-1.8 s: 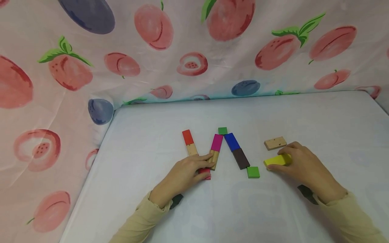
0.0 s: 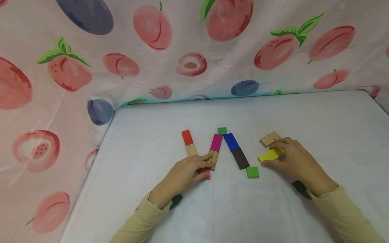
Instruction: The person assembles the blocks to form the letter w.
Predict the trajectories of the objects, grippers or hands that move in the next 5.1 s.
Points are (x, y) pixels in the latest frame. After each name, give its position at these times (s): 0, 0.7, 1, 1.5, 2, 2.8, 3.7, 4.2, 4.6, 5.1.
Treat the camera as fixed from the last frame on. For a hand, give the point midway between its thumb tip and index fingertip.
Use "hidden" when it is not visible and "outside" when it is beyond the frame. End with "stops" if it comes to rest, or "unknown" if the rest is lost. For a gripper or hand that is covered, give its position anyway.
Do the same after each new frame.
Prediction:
yellow rectangular block: (271, 156) (271, 155) (270, 154) (267, 154) (265, 154) (262, 154) stops
plain wooden block with dots: (270, 139) (270, 139) (269, 138) (265, 135) (262, 133) stops
right hand: (266, 156) (267, 155) (266, 155) (264, 156) (263, 157) (260, 158) (257, 159) (258, 157) (259, 152) (260, 144)

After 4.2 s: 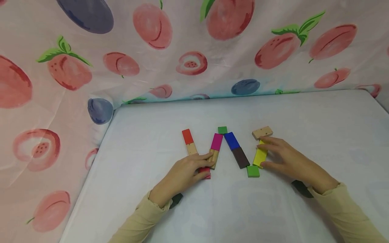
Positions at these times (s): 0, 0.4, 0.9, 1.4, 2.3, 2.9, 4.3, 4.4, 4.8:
right hand: (258, 157) (260, 151) (260, 143) (261, 136) (259, 134) (260, 131) (267, 131) stops

